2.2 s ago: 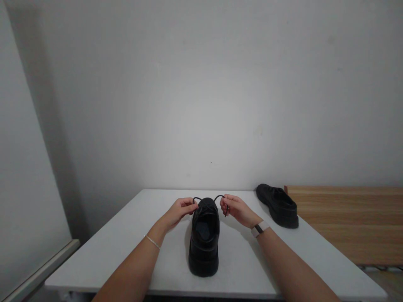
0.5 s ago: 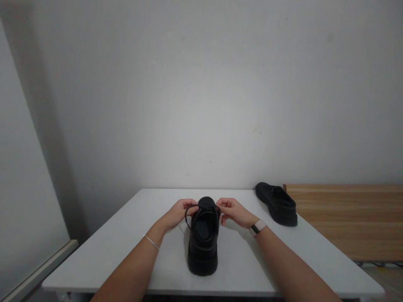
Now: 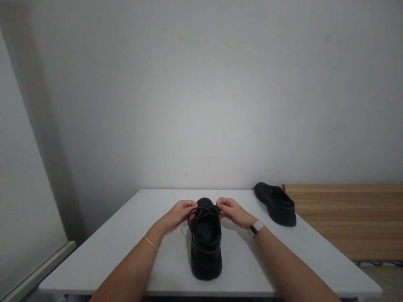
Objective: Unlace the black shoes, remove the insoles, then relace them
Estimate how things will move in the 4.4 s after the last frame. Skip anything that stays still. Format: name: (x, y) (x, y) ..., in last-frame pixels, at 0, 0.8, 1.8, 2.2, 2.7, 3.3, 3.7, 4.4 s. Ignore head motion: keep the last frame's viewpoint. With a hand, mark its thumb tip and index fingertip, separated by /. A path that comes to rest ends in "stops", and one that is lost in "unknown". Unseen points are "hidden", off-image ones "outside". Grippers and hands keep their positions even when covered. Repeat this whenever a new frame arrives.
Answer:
left hand: (199, 208)/(197, 213) (199, 209)/(197, 211) (195, 202)/(192, 209) (195, 202)/(191, 208) (187, 192)/(185, 199) (193, 200)/(194, 203) (200, 209)/(198, 210) (200, 209)/(197, 210)
right hand: (216, 206)/(219, 210) (217, 208)/(218, 211) (220, 202)/(224, 208) (221, 202)/(224, 207) (228, 191)/(226, 198) (221, 204)/(220, 206) (216, 207)/(217, 208) (216, 206)/(218, 210)

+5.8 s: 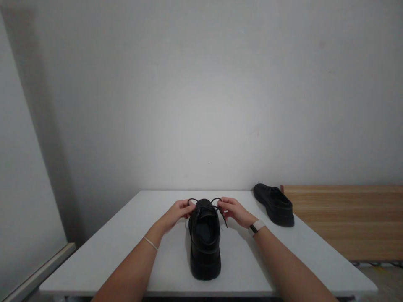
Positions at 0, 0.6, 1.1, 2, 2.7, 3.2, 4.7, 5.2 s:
left hand: (196, 205)/(193, 211) (194, 202)/(191, 208) (195, 205)/(191, 212) (193, 200)/(191, 210) (183, 191)/(186, 205) (197, 206)/(197, 208) (197, 207)/(195, 209) (197, 205)/(193, 210)
right hand: (218, 204)/(221, 209) (219, 202)/(223, 209) (219, 206)/(223, 212) (222, 202)/(218, 206) (225, 200)/(219, 200) (214, 208)/(213, 210) (216, 203)/(219, 208) (217, 202)/(220, 207)

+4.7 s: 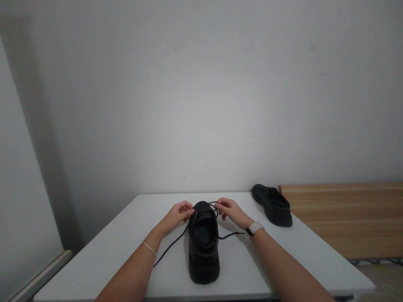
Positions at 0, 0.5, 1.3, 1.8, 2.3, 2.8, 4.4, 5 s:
black shoelace: (205, 206) (204, 203) (204, 204) (205, 202) (205, 203) (203, 191) (139, 215) (113, 246)
left hand: (195, 209)/(193, 211) (195, 207)/(191, 212) (194, 208)/(190, 213) (194, 207)/(189, 215) (194, 206)/(191, 212) (170, 189)/(171, 196) (148, 200)/(144, 209) (168, 256)/(166, 225)
right hand: (214, 205)/(217, 210) (215, 204)/(219, 209) (214, 209)/(216, 212) (216, 208)/(217, 211) (216, 206)/(217, 211) (237, 186)/(234, 194) (195, 226)/(194, 228) (208, 247)/(207, 244)

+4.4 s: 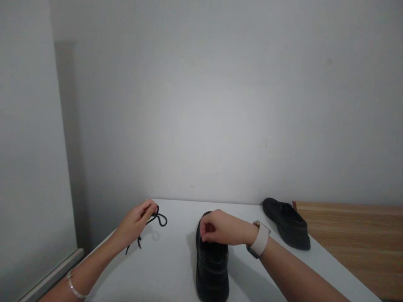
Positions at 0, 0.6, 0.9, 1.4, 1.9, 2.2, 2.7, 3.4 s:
black leather shoe: (212, 258) (211, 260) (213, 249) (218, 240) (220, 240) (220, 243) (215, 245) (213, 253)
black shoelace: (151, 221) (120, 254) stops
gray insole: hidden hidden hidden hidden hidden (217, 243) (209, 242) (207, 239)
left hand: (160, 207)/(155, 215) (176, 268)/(175, 234) (224, 291)/(198, 233) (223, 301)/(211, 248) (216, 259)/(219, 230) (212, 220)/(219, 213) (206, 217)/(209, 214) (203, 217)/(208, 215)
right hand: (204, 239)/(203, 241) (217, 263)/(217, 260) unknown

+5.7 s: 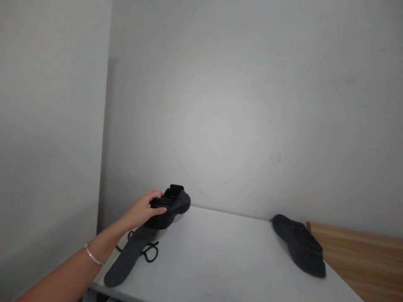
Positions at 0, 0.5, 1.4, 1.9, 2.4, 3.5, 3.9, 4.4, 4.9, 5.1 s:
black leather shoe: (167, 208) (150, 208) stops
black leather shoe: (300, 245) (300, 245) (286, 245) (221, 247) (219, 259) (212, 258) stops
left hand: (165, 210)/(162, 206) (148, 207)/(146, 203) (198, 215)/(202, 209) (217, 236)/(227, 226) (221, 237)/(224, 236) (217, 227)/(215, 225) (218, 228)/(216, 226) stops

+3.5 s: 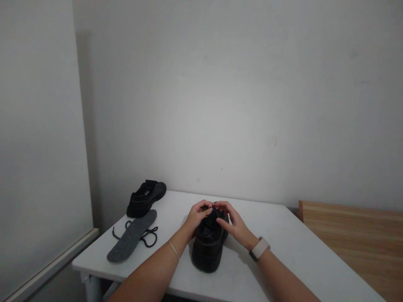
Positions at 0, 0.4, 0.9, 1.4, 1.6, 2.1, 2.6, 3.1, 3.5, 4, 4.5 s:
black shoelace: (213, 209) (215, 209) (217, 209) (219, 208) (220, 208) (220, 208) (217, 210) (219, 216) (216, 214) stops
left hand: (214, 210)/(212, 209) (216, 211)/(213, 210) (216, 212)/(214, 210) (217, 212)/(215, 211) (217, 212)/(215, 210) (216, 210)/(214, 209) (215, 211)/(214, 211) (208, 201)/(207, 205) (214, 211)/(209, 212) (212, 207)/(208, 210) (212, 208)/(206, 211)
right hand: (218, 219)/(216, 206) (216, 220)/(218, 209) (222, 209)/(220, 211) (224, 207)/(222, 210) (227, 206)/(226, 208) (227, 206)/(226, 208) (218, 214)/(220, 213) (243, 197)/(232, 206) (222, 212)/(225, 215) stops

